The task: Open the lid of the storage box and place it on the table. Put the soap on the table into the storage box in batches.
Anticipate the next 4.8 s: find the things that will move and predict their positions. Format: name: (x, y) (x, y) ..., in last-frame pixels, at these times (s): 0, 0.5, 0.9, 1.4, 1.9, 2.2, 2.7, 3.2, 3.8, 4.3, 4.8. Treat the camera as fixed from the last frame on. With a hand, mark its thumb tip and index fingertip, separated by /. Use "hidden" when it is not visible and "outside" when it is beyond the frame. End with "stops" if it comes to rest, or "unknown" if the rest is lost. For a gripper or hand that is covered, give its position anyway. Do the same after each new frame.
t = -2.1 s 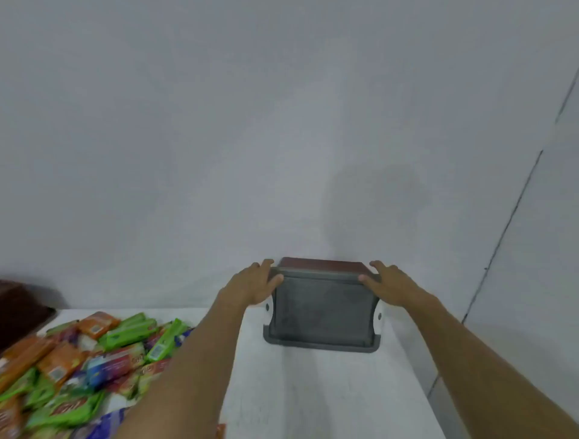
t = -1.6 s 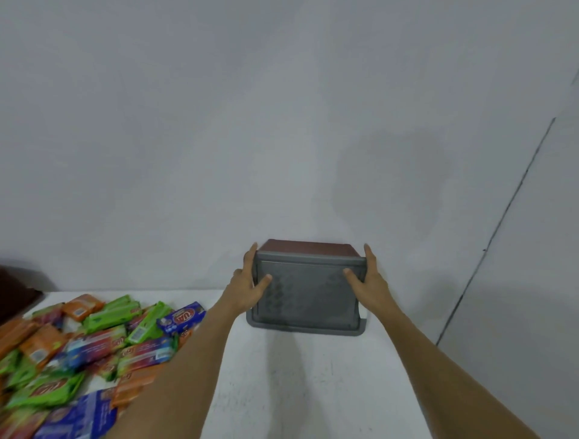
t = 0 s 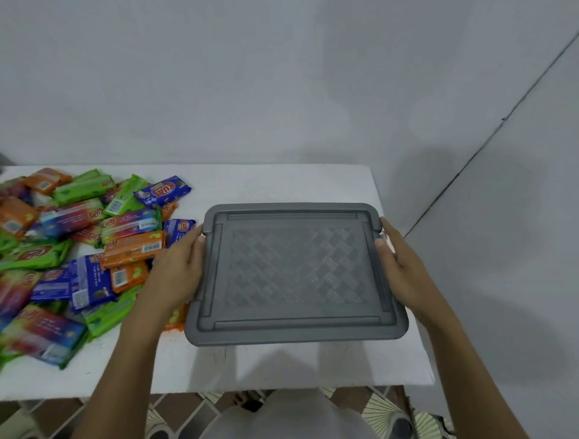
gray plastic box lid: (295, 270) (295, 270) (296, 270) (295, 255) (298, 228) (287, 201) (287, 115) (293, 134) stops
left hand: (202, 237)/(202, 222) (192, 239)/(195, 224) (215, 259)/(204, 239) (187, 250)/(175, 220) (130, 223)/(180, 222) (195, 219)/(191, 180) (225, 135)/(205, 82) (242, 156)/(233, 114) (195, 204)/(196, 189) (118, 229)/(117, 212) (120, 232)/(124, 209)
right hand: (379, 238)/(381, 215) (395, 246)/(390, 229) (380, 259)/(382, 236) (398, 247)/(400, 213) (438, 207)/(406, 212) (375, 208)/(375, 169) (348, 125)/(353, 86) (338, 148)/(345, 116) (299, 169)/(299, 137) (165, 198)/(150, 174) (158, 209)/(136, 189)

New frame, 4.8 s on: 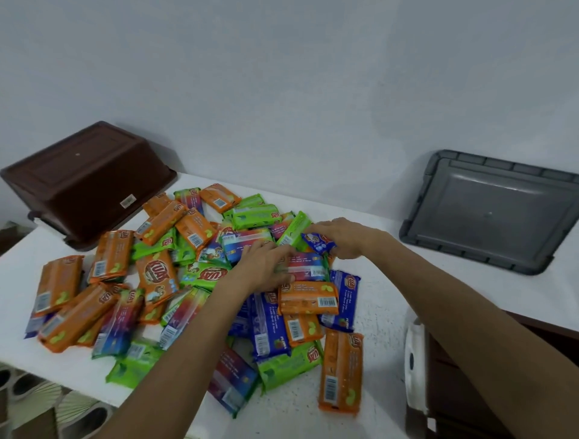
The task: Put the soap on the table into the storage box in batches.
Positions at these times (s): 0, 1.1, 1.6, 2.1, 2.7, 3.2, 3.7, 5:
blue soap packet: (318, 242) (464, 267) (520, 372) (445, 354) (445, 363) stops
rainbow soap packet: (303, 267) (377, 253) (458, 313) (468, 322) (510, 347) (550, 353) (564, 384) (526, 381)
left hand: (295, 275)/(297, 250) (371, 264)/(373, 232) (470, 344)/(453, 284) (471, 351)/(466, 294) (518, 380)/(507, 299) (520, 335)/(513, 301) (474, 353)/(470, 323) (346, 318)/(350, 299)
right hand: (324, 255)/(304, 228) (485, 243)/(479, 228) (556, 366)/(535, 346) (468, 364)/(457, 340) (562, 353)/(547, 313) outside/(569, 343) outside (436, 319)/(423, 286)

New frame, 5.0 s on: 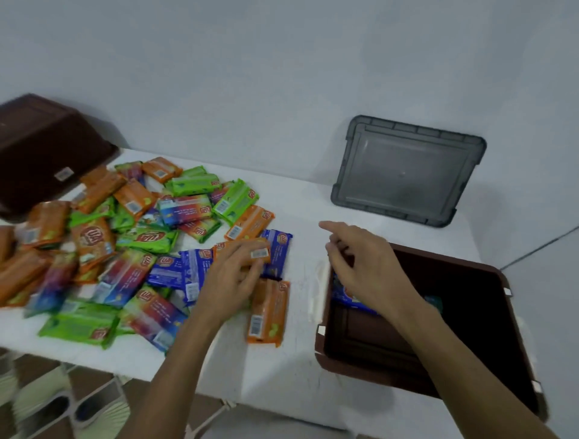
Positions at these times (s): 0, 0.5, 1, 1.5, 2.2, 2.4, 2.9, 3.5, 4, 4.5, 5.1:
orange soap packet: (244, 253) (236, 253) (242, 231) (357, 224) (369, 287) (363, 289) stops
blue soap packet: (196, 274) (198, 275) (191, 259) (276, 229) (340, 244) (345, 247) (373, 257) (420, 284) (428, 299) (411, 302) (413, 305)
left hand: (262, 258)/(268, 243) (209, 307)/(203, 240) (204, 281)/(195, 226) (254, 212)/(270, 195) (320, 230)/(322, 212) (330, 230)/(330, 219) (357, 228)/(355, 201) (392, 250)/(397, 233) (346, 256)/(353, 243) (341, 254)/(348, 236) (227, 265)/(232, 248)
right hand: (328, 246)/(319, 221) (257, 266)/(228, 241) (261, 232)/(250, 217) (388, 229)/(372, 219) (383, 288)/(374, 270) (377, 290)/(369, 271) (400, 250)/(404, 227) (421, 288)/(422, 253) (429, 301)/(434, 288) (418, 307)/(425, 289) (281, 266)/(280, 250)

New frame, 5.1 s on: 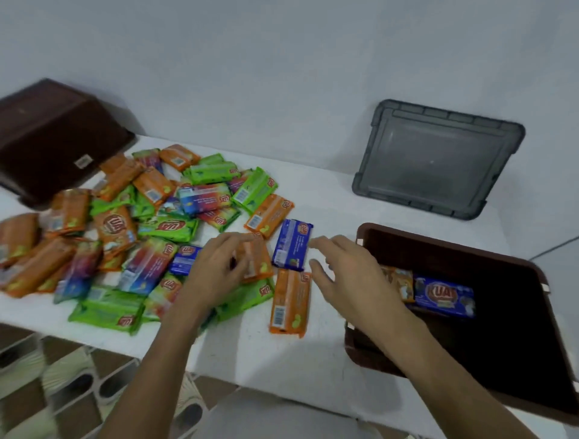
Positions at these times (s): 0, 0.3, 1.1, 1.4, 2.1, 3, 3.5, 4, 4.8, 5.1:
orange soap packet: (290, 301) (288, 282) (276, 271) (286, 267) (425, 269) (395, 286) (389, 284) stops
orange soap packet: (255, 258) (253, 255) (246, 253) (242, 234) (330, 239) (367, 244) (404, 257) (448, 278) (434, 290) (458, 292)
left hand: (250, 255)/(254, 239) (256, 269)/(253, 229) (243, 271)/(246, 230) (238, 248)/(243, 213) (305, 227)/(318, 205) (355, 236)/(354, 203) (415, 224)/(419, 217) (401, 240)/(409, 230) (373, 254)/(379, 244) (331, 274)/(338, 252)
right hand: (309, 258)/(307, 241) (261, 308)/(270, 272) (276, 288)/(270, 281) (290, 277)/(280, 255) (445, 269)/(439, 247) (415, 278)/(405, 262) (433, 265)/(449, 208) (486, 271)/(476, 256) (462, 293)/(464, 283) (401, 287)/(399, 263)

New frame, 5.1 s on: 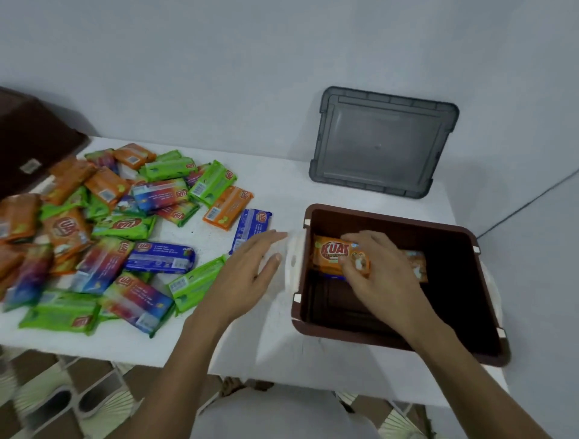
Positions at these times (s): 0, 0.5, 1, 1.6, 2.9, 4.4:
green soap packet: (197, 283) (197, 283) (185, 289) (200, 261) (342, 254) (340, 252)
rainbow soap packet: (138, 302) (138, 302) (140, 308) (123, 266) (318, 225) (403, 258)
left hand: (279, 254)/(286, 233) (147, 312)/(154, 271) (143, 337)/(154, 286) (140, 290)/(135, 245) (312, 234)/(296, 201) (317, 230)/(321, 222)
right hand: (343, 259)/(342, 237) (175, 295)/(188, 254) (171, 315)/(168, 272) (194, 267)/(187, 234) (360, 254)/(351, 234) (408, 264)/(403, 246)

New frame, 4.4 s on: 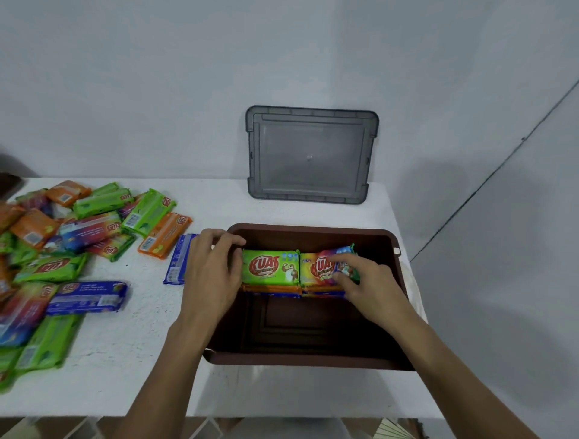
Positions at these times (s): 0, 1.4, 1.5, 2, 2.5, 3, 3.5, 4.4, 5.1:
blue soap packet: (181, 259) (179, 256) (181, 257) (173, 237) (205, 217) (272, 253) (266, 262) stops
blue soap packet: (87, 297) (95, 298) (98, 298) (66, 275) (92, 236) (191, 238) (212, 251) (296, 262) (338, 266)
left hand: (236, 251)/(240, 242) (106, 311)/(110, 275) (106, 310)/(112, 272) (90, 287)/(88, 240) (101, 249)/(80, 214) (183, 250)/(172, 221) (201, 259)/(190, 231) (274, 217)/(268, 209) (227, 272)/(231, 256)
right hand: (332, 273)/(329, 256) (165, 289)/(156, 260) (172, 292)/(163, 267) (171, 235)/(167, 217) (212, 215)/(202, 194) (282, 256)/(279, 237) (278, 268)/(278, 239) (299, 267)/(299, 214) (349, 268)/(349, 243)

